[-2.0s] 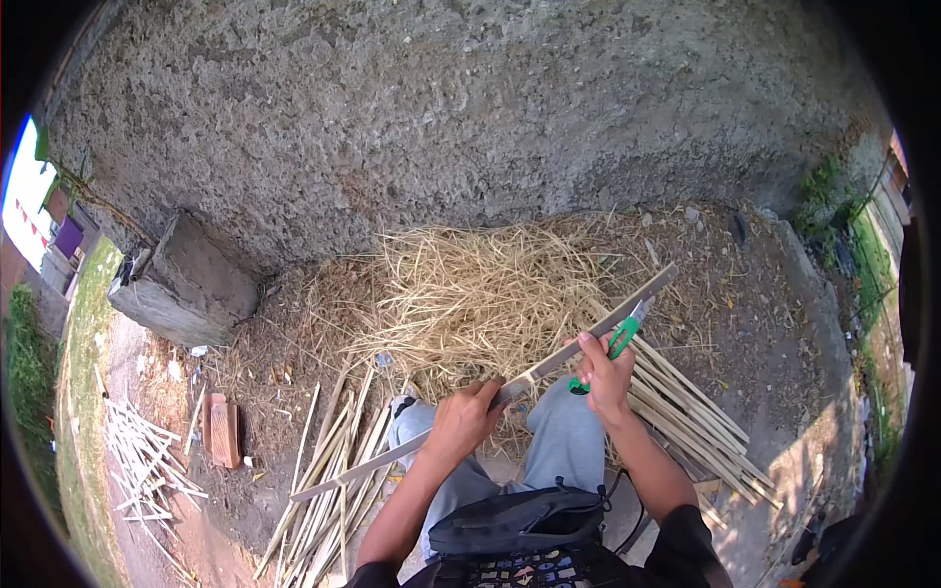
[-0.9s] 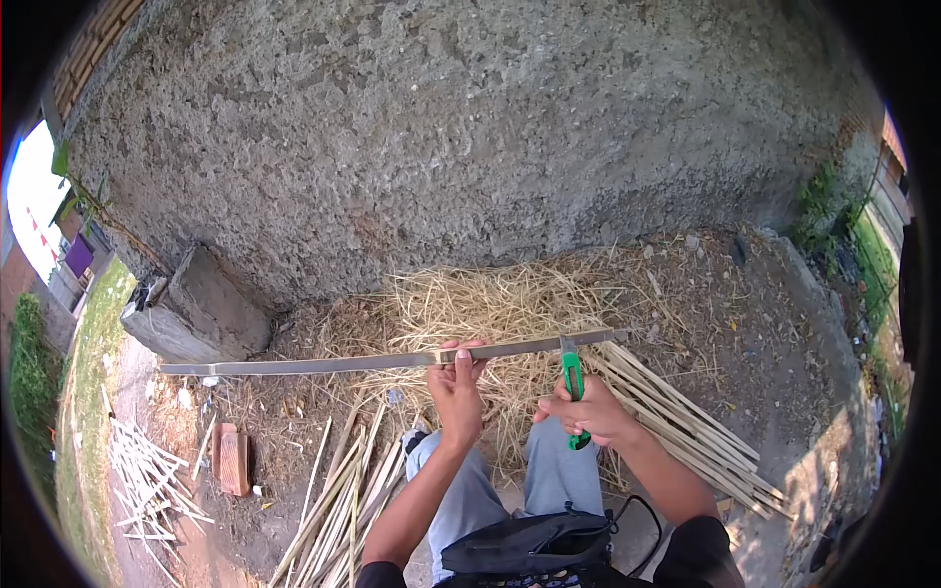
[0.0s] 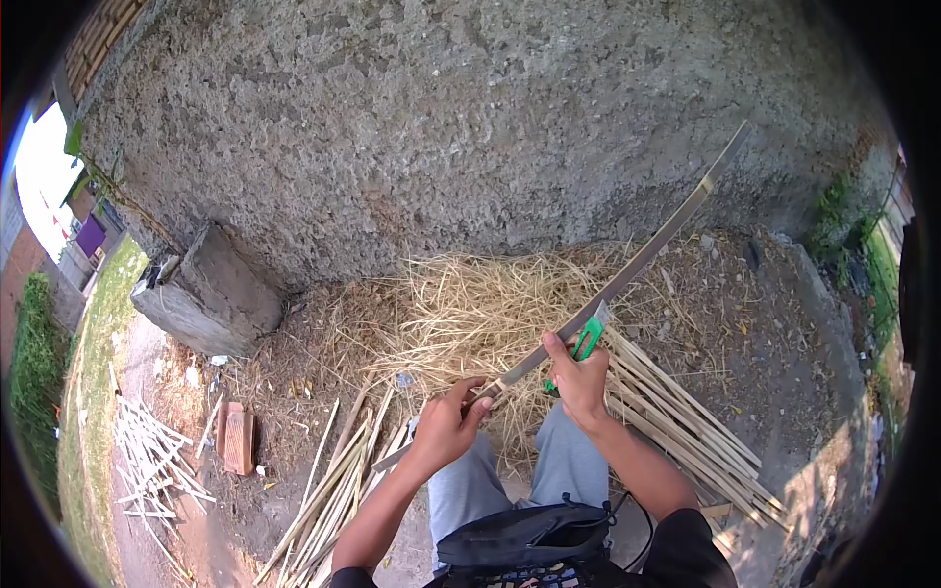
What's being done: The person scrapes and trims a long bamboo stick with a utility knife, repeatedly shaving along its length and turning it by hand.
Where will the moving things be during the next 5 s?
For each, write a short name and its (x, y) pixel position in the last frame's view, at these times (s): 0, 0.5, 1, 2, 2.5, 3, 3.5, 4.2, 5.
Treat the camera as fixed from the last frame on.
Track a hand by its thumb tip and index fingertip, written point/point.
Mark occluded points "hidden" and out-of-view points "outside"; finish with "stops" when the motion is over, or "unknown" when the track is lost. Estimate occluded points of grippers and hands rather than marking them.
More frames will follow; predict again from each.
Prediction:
long flat bamboo stick: (585, 315) (555, 314) (546, 312) (528, 335) (533, 323) (552, 316) (538, 314) (533, 328) (515, 357)
green utility knife: (585, 343) (542, 369) (512, 415) (536, 375) (540, 381) (513, 420) (508, 418) (549, 353) (558, 317)
left hand: (489, 401)/(479, 384) (475, 417)/(476, 425) (474, 432)/(486, 451) (454, 457)/(456, 473) (456, 452)/(459, 471) (475, 440)/(478, 457) (470, 450)/(471, 464) (452, 472)/(449, 485) (430, 490)/(425, 499)
right hand: (549, 335)/(548, 350) (540, 374)/(541, 360) (515, 423)/(516, 404) (535, 381)/(538, 366) (539, 376)/(526, 382) (515, 430)/(515, 411) (512, 428)/(514, 410) (549, 360)/(555, 346) (559, 323)/(565, 314)

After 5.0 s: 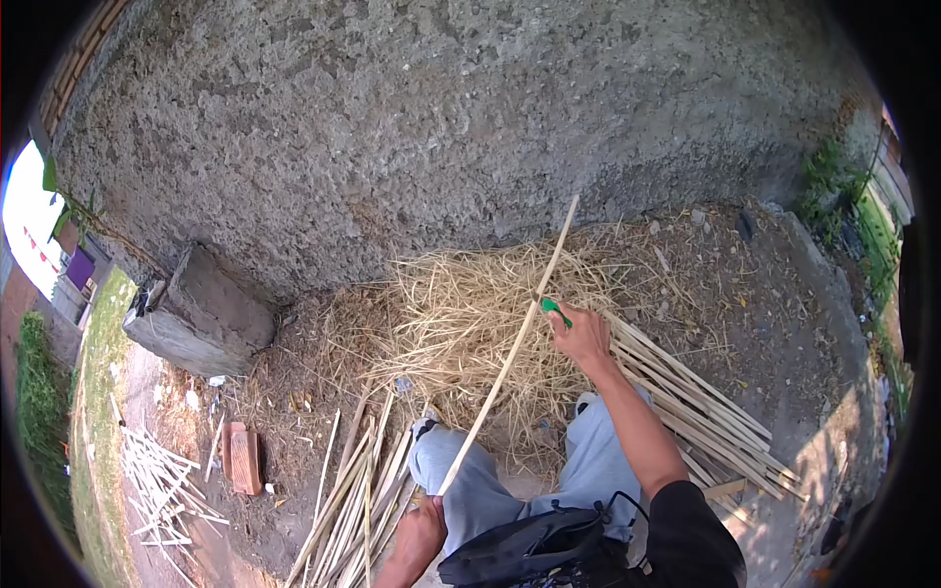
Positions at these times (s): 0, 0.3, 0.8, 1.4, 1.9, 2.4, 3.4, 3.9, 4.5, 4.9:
long flat bamboo stick: (513, 354) (513, 397) (494, 357) (510, 336) (524, 366) (509, 353) (510, 401) (512, 372) (501, 355) (516, 360)
green utility knife: (554, 309) (644, 273) (562, 332) (509, 423) (558, 347) (502, 409) (572, 317) (542, 366) (508, 413) (514, 406)
left hand: (438, 501)/(434, 509) (417, 545)/(413, 553) (433, 509)/(440, 521) (472, 452)/(477, 471) (473, 487)/(465, 496) (454, 487)/(444, 492) (433, 529)/(418, 531) (429, 525)/(411, 522) (481, 483)/(466, 495) (499, 477)/(479, 483)
right hand: (556, 315)/(561, 305) (643, 276)/(649, 274) (560, 339)/(561, 328) (512, 432)/(510, 413) (556, 354)/(561, 344) (506, 419)/(506, 400) (572, 327)/(573, 317) (540, 378)/(541, 361) (519, 411)/(523, 409) (529, 406)/(531, 405)

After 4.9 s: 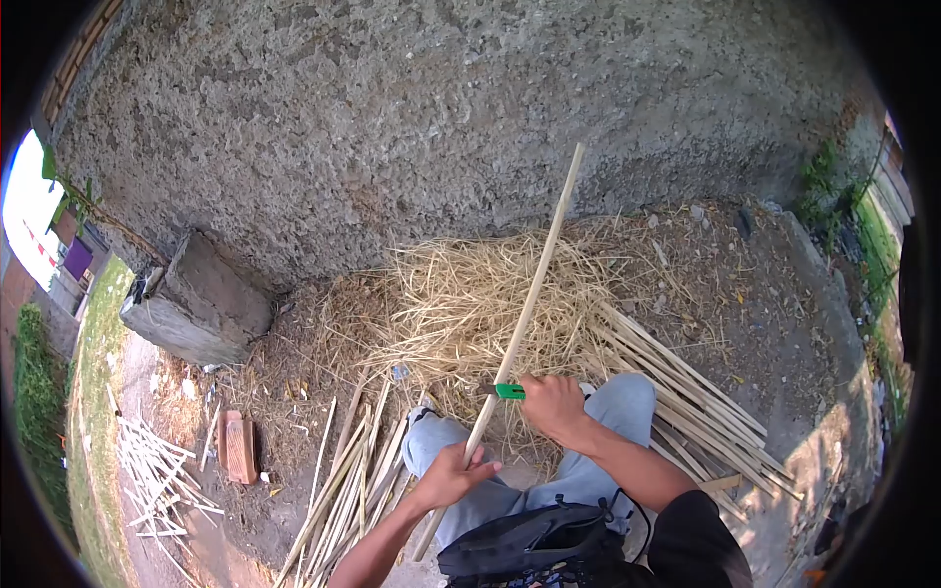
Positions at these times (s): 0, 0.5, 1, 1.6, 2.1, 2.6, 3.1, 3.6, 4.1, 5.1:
long flat bamboo stick: (515, 344) (504, 338) (481, 338) (501, 346) (515, 376) (488, 389) (495, 397) (475, 415) (476, 420) (484, 399)
green utility knife: (512, 391) (511, 397) (491, 377) (527, 316) (577, 267) (554, 276) (559, 281) (573, 269) (572, 285) (579, 305)
left hand: (497, 462)/(476, 468) (493, 463)/(480, 460) (466, 457)/(458, 450) (479, 462)/(471, 454) (453, 521)/(443, 514) (427, 531)/(425, 525) (432, 542)/(430, 538) (406, 555)/(396, 560) (408, 556)/(399, 555) (439, 444)/(415, 416)
right hand: (527, 391)/(529, 390) (530, 394)/(530, 390) (512, 364)/(510, 357) (541, 327)/(541, 322) (590, 279)/(590, 280) (546, 298)/(554, 298) (570, 293)/(570, 295) (588, 275)/(588, 276) (572, 295)/(578, 289) (559, 294)/(556, 300)

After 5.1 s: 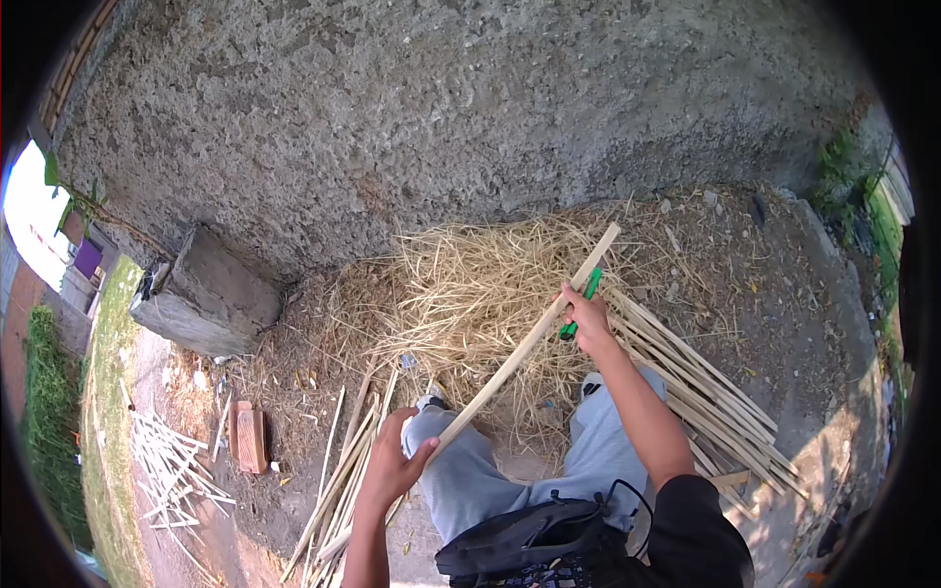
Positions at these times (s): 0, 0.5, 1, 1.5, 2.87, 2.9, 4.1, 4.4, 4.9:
long flat bamboo stick: (485, 394) (485, 386) (471, 412) (471, 420) (432, 489) (433, 487) (460, 430) (456, 435) (425, 456)
green utility knife: (587, 295) (566, 299) (527, 345) (514, 355) (609, 267) (605, 266) (519, 349) (544, 296) (599, 286)
left hand: (437, 441)/(414, 412) (488, 390)/(483, 397) (470, 431)/(465, 432) (468, 433)/(471, 441) (432, 500)/(430, 505) (429, 498)/(428, 503) (464, 438)/(453, 444) (460, 441)/(451, 446) (426, 469)/(417, 474)
right hand: (565, 283)/(562, 290) (557, 296)/(558, 283) (533, 352)/(534, 338) (519, 362)/(522, 349) (607, 277)/(612, 284) (605, 274)/(609, 282) (542, 346)/(542, 347) (567, 299)/(567, 301) (596, 303)/(606, 304)

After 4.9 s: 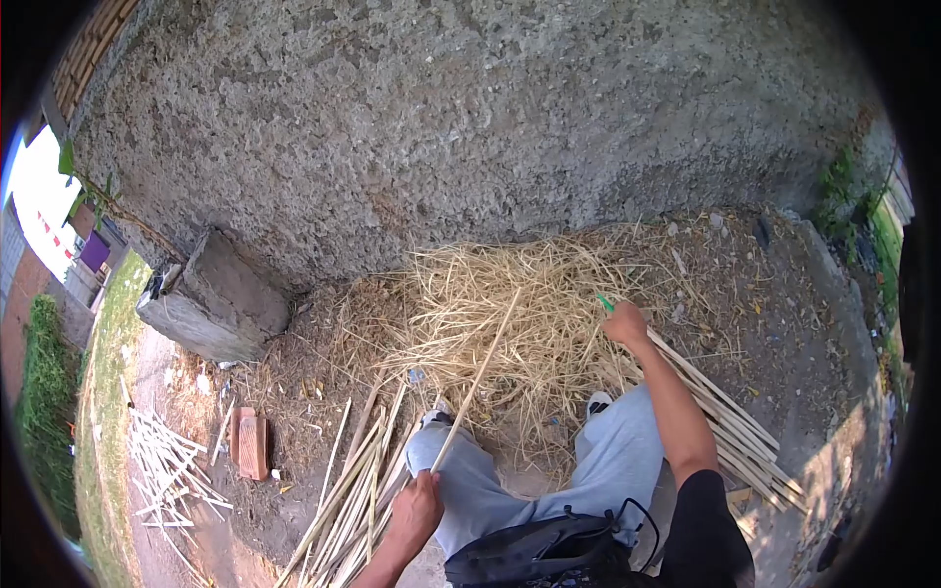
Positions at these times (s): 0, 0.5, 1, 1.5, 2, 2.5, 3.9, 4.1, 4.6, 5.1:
long flat bamboo stick: (437, 466) (483, 424) (511, 396) (516, 383) (502, 406) (524, 408) (516, 414) (516, 413) (483, 423) (479, 400)
green utility knife: (609, 306) (566, 329) (557, 332) (558, 328) (558, 336) (565, 338) (565, 345) (566, 346) (569, 341) (587, 332)
left hand: (438, 478)/(428, 483) (483, 443)/(471, 446) (518, 398)/(501, 379) (530, 368)/(527, 364) (497, 353)/(494, 358) (470, 452)/(465, 423) (494, 452)/(481, 432) (499, 448)/(497, 445) (473, 443)/(471, 431) (440, 440)/(413, 401)
right hand: (606, 323)/(615, 323) (544, 326)/(535, 326) (539, 330)/(526, 333) (535, 328)/(523, 330) (533, 333)/(532, 343) (548, 329)/(543, 337) (551, 334)/(546, 345) (550, 333)/(544, 344) (545, 337)/(546, 350) (565, 323)/(564, 335)

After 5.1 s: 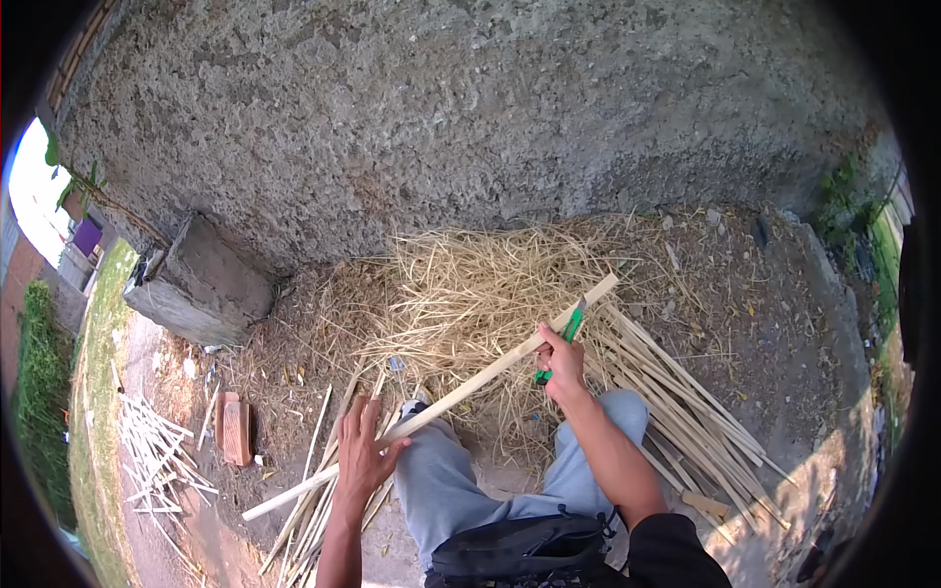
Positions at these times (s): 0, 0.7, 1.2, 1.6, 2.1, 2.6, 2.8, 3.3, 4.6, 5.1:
long flat bamboo stick: (448, 401) (450, 397) (445, 411) (445, 421) (452, 417) (455, 424) (459, 430) (458, 428) (453, 460) (448, 452)
green utility knife: (566, 335) (572, 342) (567, 341) (550, 349) (534, 353) (512, 375) (503, 385) (489, 386) (541, 327) (585, 339)
left hand: (407, 442)/(379, 402) (356, 499)/(344, 483) (411, 508)/(419, 495) (463, 426)/(436, 392) (481, 405)/(460, 407) (467, 425)/(456, 435) (471, 428)/(460, 439) (470, 424)/(464, 438) (473, 444)/(463, 454) (462, 447)/(453, 461)
right hand: (543, 324)/(542, 337) (548, 330)/(548, 345) (544, 329)/(542, 343) (526, 340)/(524, 353) (512, 350)/(515, 365) (504, 377)/(522, 383) (512, 390)/(518, 390) (511, 390)/(512, 390) (557, 333)/(558, 333) (591, 354)/(600, 349)

